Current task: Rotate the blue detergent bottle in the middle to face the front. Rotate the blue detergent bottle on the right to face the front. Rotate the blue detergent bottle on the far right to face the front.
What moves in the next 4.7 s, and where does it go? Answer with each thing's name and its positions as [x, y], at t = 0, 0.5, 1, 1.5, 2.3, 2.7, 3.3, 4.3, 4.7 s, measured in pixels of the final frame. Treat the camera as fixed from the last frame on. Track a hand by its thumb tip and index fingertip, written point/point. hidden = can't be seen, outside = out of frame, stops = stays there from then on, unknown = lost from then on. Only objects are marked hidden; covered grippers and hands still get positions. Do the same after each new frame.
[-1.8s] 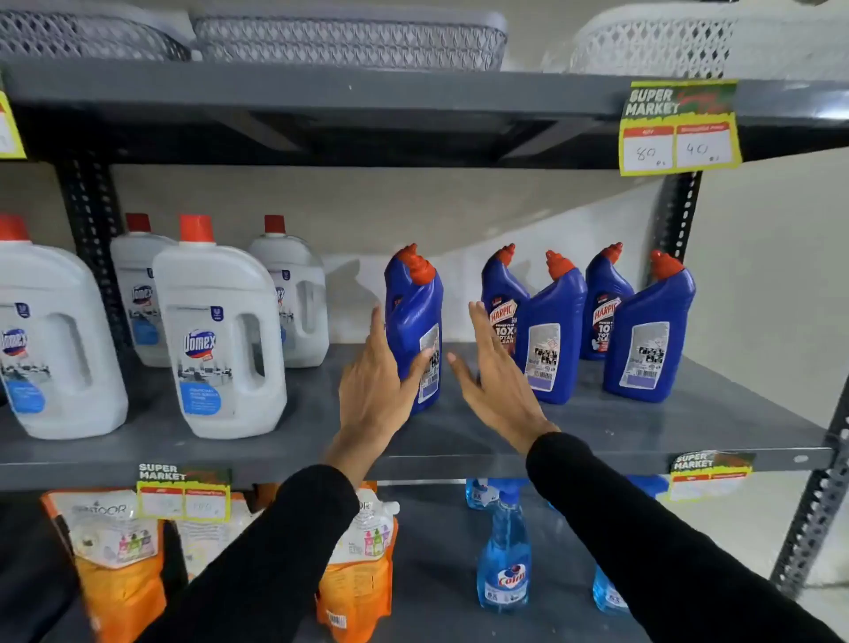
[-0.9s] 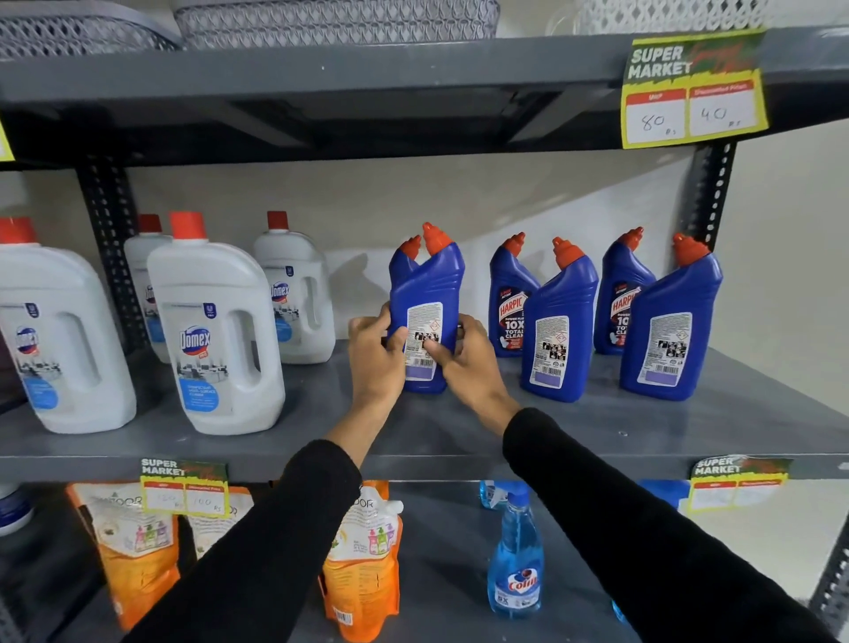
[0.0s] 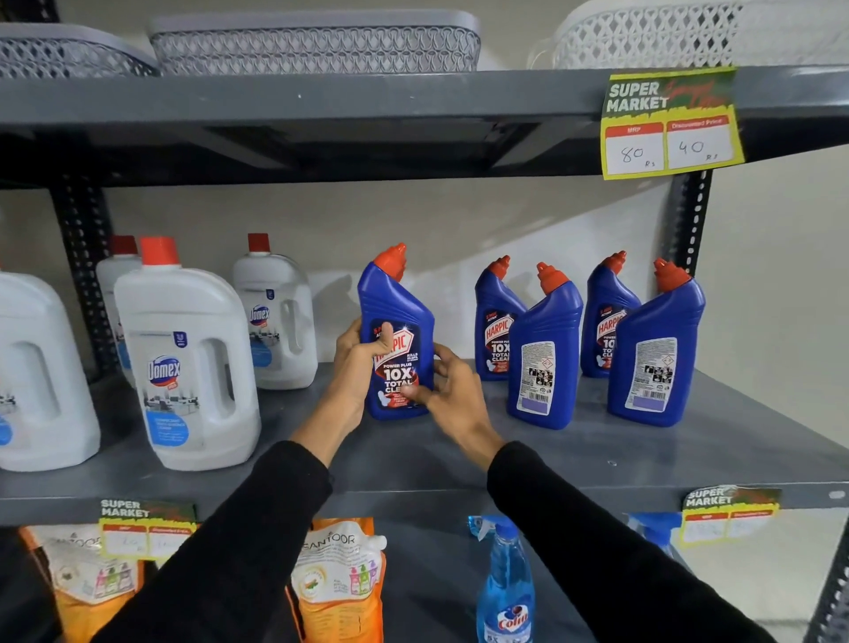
blue Harpic bottle with red cap: [395, 341] [393, 357] stops
blue Harpic bottle with red cap: [545, 354] [545, 354] [545, 354] [543, 349] [517, 311] [518, 349] stops
blue Harpic bottle with red cap: [655, 351] [655, 351] [655, 351] [655, 351] [655, 351] [655, 351] [655, 351] [665, 334] [663, 300]
left hand: [396, 330]/[396, 323] [389, 354]/[391, 340] [491, 318]/[438, 276] [525, 360]/[516, 357] [516, 299]/[509, 298] [517, 338]/[512, 333] [508, 341]/[489, 318] [651, 346]/[627, 326] [679, 295]/[660, 295]
right hand: [401, 390]/[417, 350] [394, 408]/[413, 368] [500, 318]/[551, 258] [532, 384]/[551, 362] [528, 354]/[543, 308] [527, 386]/[542, 344] [558, 381]/[569, 339] [674, 371]/[685, 340] [685, 358]/[681, 314]

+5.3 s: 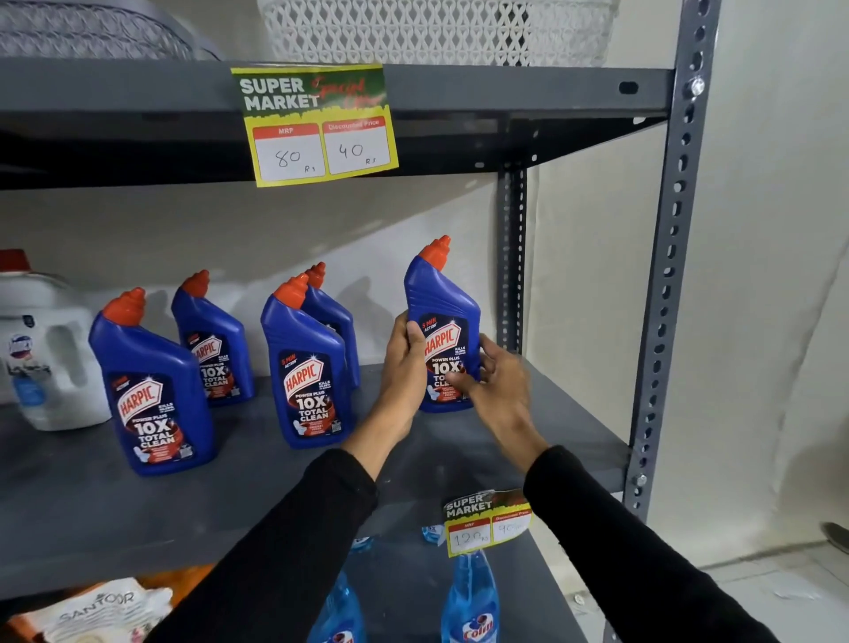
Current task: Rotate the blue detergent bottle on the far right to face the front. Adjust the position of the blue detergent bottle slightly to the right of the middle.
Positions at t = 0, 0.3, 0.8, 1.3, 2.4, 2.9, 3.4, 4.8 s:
blue Harpic bottle with red cap: [442, 331] [448, 352] [449, 351] [457, 364] [463, 371] stops
left hand: [417, 321]/[431, 316] [425, 342]/[434, 331] [435, 385]/[430, 369] [447, 427]/[435, 399] [414, 412]/[394, 369] [295, 411]/[281, 393] [290, 421]/[287, 409] [186, 417]/[154, 403]
right hand: [442, 378]/[463, 344] [446, 392]/[469, 356] [465, 403]/[470, 380] [480, 424]/[483, 400] [494, 402]/[517, 340] [347, 417]/[356, 377] [342, 433]/[347, 408] [237, 427]/[213, 396]

